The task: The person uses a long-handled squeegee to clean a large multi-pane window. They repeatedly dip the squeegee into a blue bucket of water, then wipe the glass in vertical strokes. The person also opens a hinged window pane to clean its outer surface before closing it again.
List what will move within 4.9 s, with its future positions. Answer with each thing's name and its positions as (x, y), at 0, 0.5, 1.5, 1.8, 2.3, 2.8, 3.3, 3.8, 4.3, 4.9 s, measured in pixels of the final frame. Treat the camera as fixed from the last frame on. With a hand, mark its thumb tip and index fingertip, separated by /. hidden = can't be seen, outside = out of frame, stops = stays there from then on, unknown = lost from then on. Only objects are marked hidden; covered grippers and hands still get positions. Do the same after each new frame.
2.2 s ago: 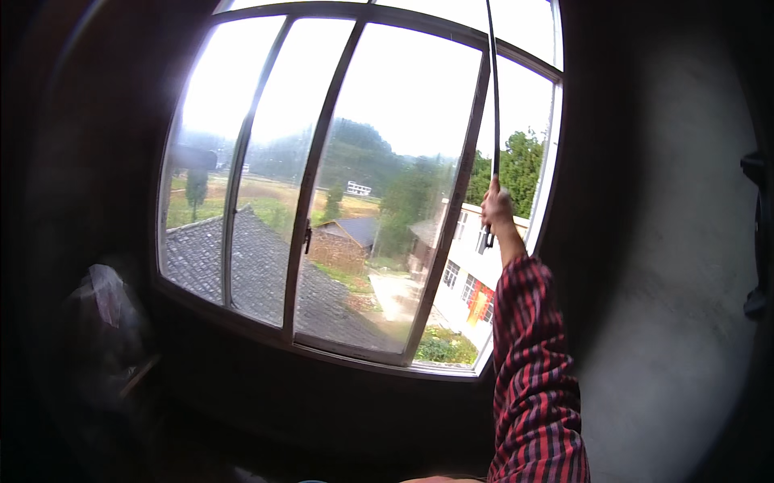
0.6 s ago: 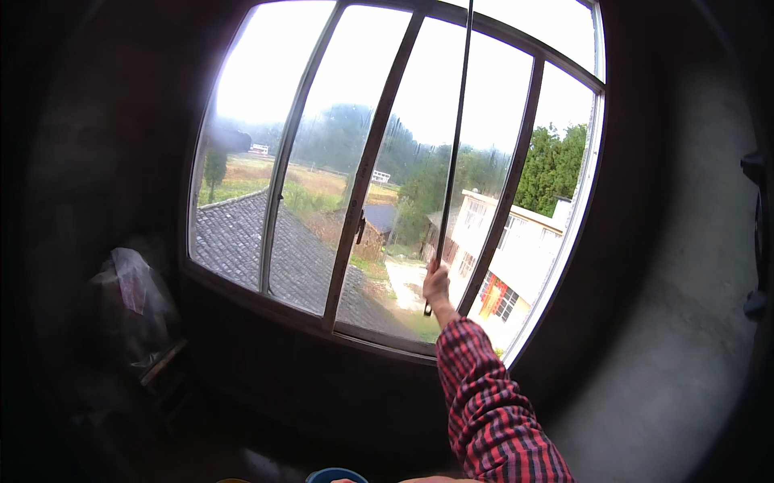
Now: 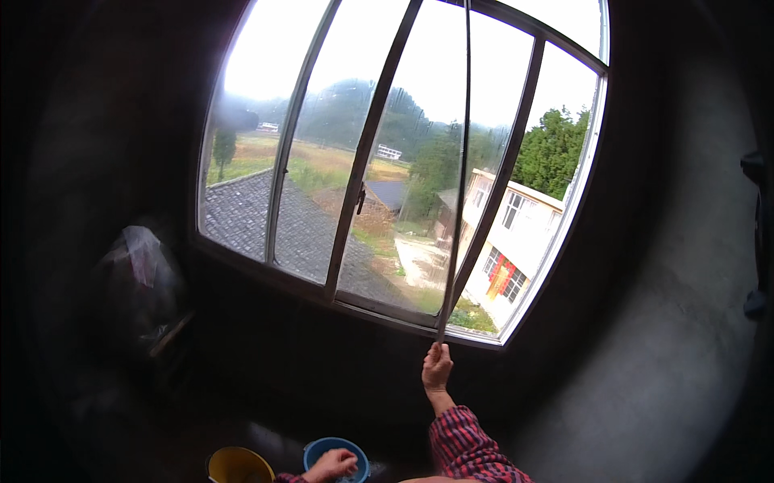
long-handled squeegee: (466, 151) (452, 333) outside (357, 480) outside outside (432, 475) (557, 388) (591, 343) (583, 414)
left hand: (354, 457)/(353, 459) (435, 376)/(441, 343) outside (336, 480)/(343, 482) outside outside (431, 467)/(434, 469) (581, 412)/(581, 409) (602, 385)/(599, 383) (583, 422)/(573, 409)
right hand: (433, 345)/(432, 353) (500, 462)/(504, 463) (524, 459)/(534, 448) (493, 436)/(496, 423) (588, 444)/(595, 435) (595, 478)/(601, 469) outside outside outside outside

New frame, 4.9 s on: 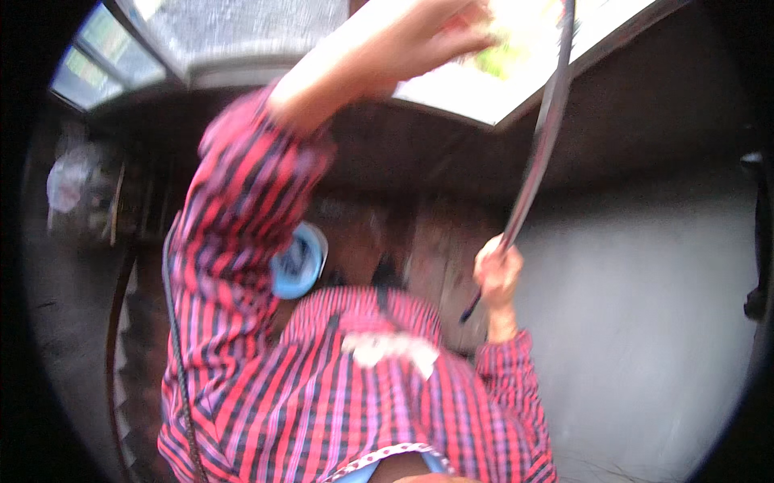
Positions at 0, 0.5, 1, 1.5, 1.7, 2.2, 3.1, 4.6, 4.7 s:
left hand: (499, 35)/(485, 14) (100, 164)/(101, 151) (375, 45)/(382, 38) (372, 41)/(370, 37) (375, 44)/(368, 39) (393, 60)/(388, 54) (410, 81)/(411, 70) outside outside
right hand: (495, 252)/(487, 260) (505, 126)/(473, 137) outside unknown

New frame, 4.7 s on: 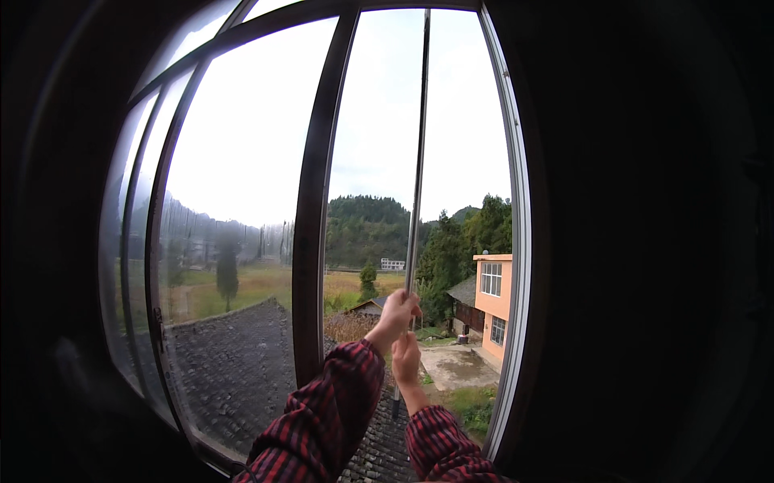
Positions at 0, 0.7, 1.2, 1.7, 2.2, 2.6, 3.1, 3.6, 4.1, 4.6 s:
long-handled squeegee: (418, 181) (415, 162) (414, 222) (412, 142) (431, 180) (428, 207) (409, 219) (380, 311) (372, 416) (367, 416)
left hand: (415, 293)/(414, 298) (407, 226)/(397, 229) (416, 303)/(412, 312) (392, 303)/(377, 300) (391, 308)/(377, 306) (393, 308)/(379, 306) (413, 300)/(407, 298) (391, 329)/(388, 333) (381, 421)/(376, 424) (374, 412)/(371, 423)
right hand: (400, 332)/(398, 337) (400, 290)/(399, 300) (397, 371)/(398, 378) (406, 258)/(403, 271) (417, 330)/(417, 342) (412, 365)/(412, 375) (397, 376)/(400, 385) (399, 453)/(404, 454) (384, 321)/(385, 335) (354, 325)/(364, 340)

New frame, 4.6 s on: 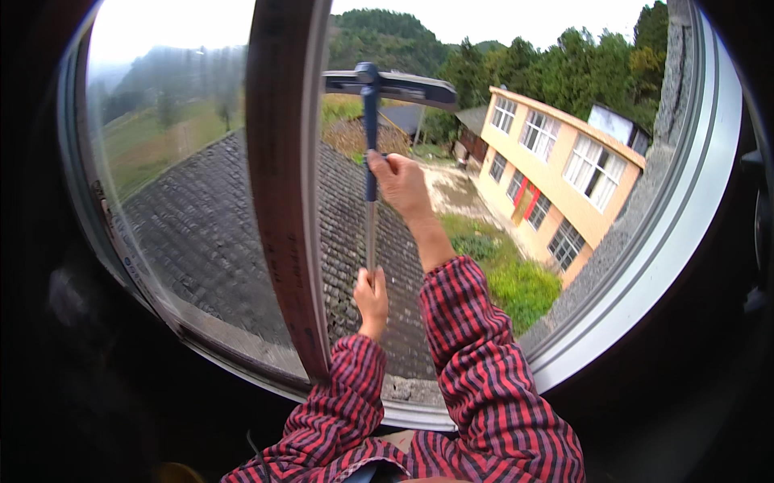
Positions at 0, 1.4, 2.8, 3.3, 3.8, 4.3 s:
long-handled squeegee: (371, 284) (379, 317) (379, 324) (380, 323) (389, 315) (385, 320)
left hand: (379, 271)/(374, 284) (366, 247)/(373, 252) (367, 237)/(377, 244) (373, 234)/(383, 234) (368, 227)/(377, 238) (366, 234)/(384, 230)
right hand: (370, 153)/(380, 176) (379, 221)/(389, 217) (364, 208)/(371, 217) (371, 205)/(376, 220) (390, 250)/(395, 234) (388, 241)/(383, 257)

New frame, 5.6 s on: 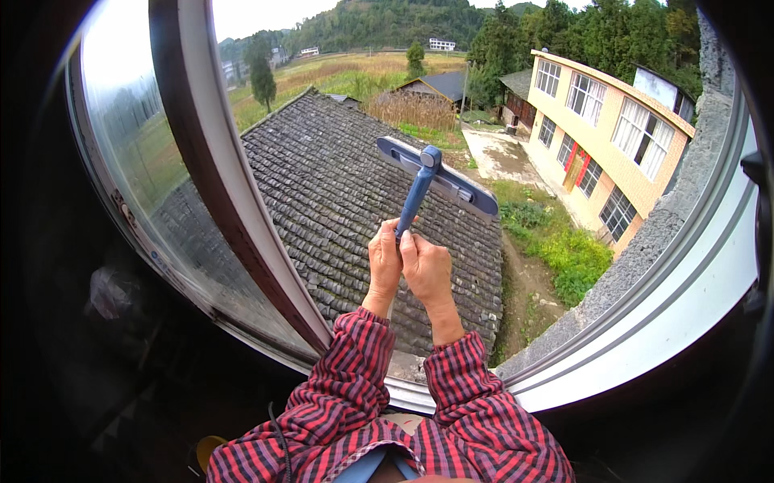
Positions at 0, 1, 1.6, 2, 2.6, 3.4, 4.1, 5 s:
long-handled squeegee: (391, 308) (417, 198) (432, 41) outside hidden hidden outside outside
left hand: (385, 222)/(411, 218) (416, 90)/(418, 98) outside/(439, 2) (447, 55)/(380, 22) (260, 315)/(232, 292) (232, 322)/(212, 301) (235, 328)/(214, 309) (218, 334)/(203, 322)
right hand: (405, 236)/(408, 252) (401, 260)/(409, 269) (414, 290)/(406, 295) (411, 226)/(409, 233) outside outside (443, 197)/(438, 207) (470, 55)/(460, 76)

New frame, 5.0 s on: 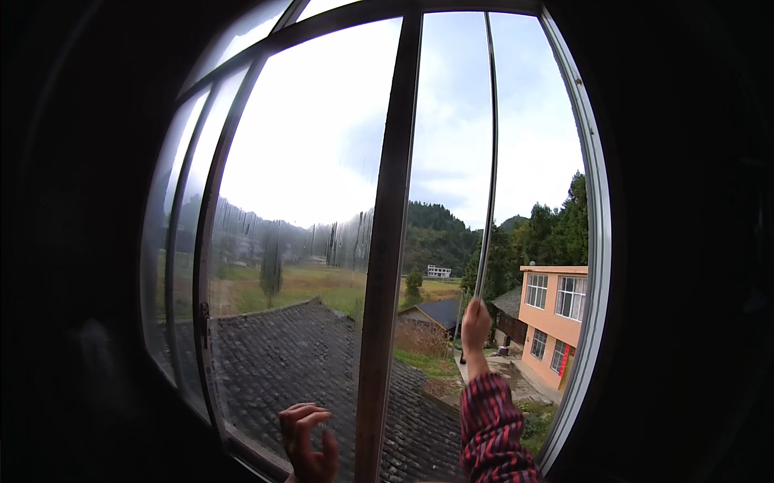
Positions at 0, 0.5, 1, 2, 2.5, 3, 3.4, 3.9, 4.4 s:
long-handled squeegee: (493, 169) (502, 240) (505, 165) (496, 178) (458, 126) (453, 216) (429, 194) (396, 167) (376, 144)
left hand: (328, 429)/(325, 418) (347, 437)/(347, 424) (329, 435)/(327, 423) (325, 438)/(323, 427) (310, 440)/(309, 430) (323, 434)/(325, 427) (309, 432)/(309, 423) (305, 437)/(306, 431) (296, 431)/(297, 425)
right hand: (475, 300)/(469, 312) (463, 418)/(456, 426) (486, 310)/(478, 325) (467, 339)/(463, 352) (446, 235)/(442, 254) (416, 401)/(415, 410) (408, 226)/(406, 236) (379, 365)/(379, 363) (365, 260)/(365, 258)

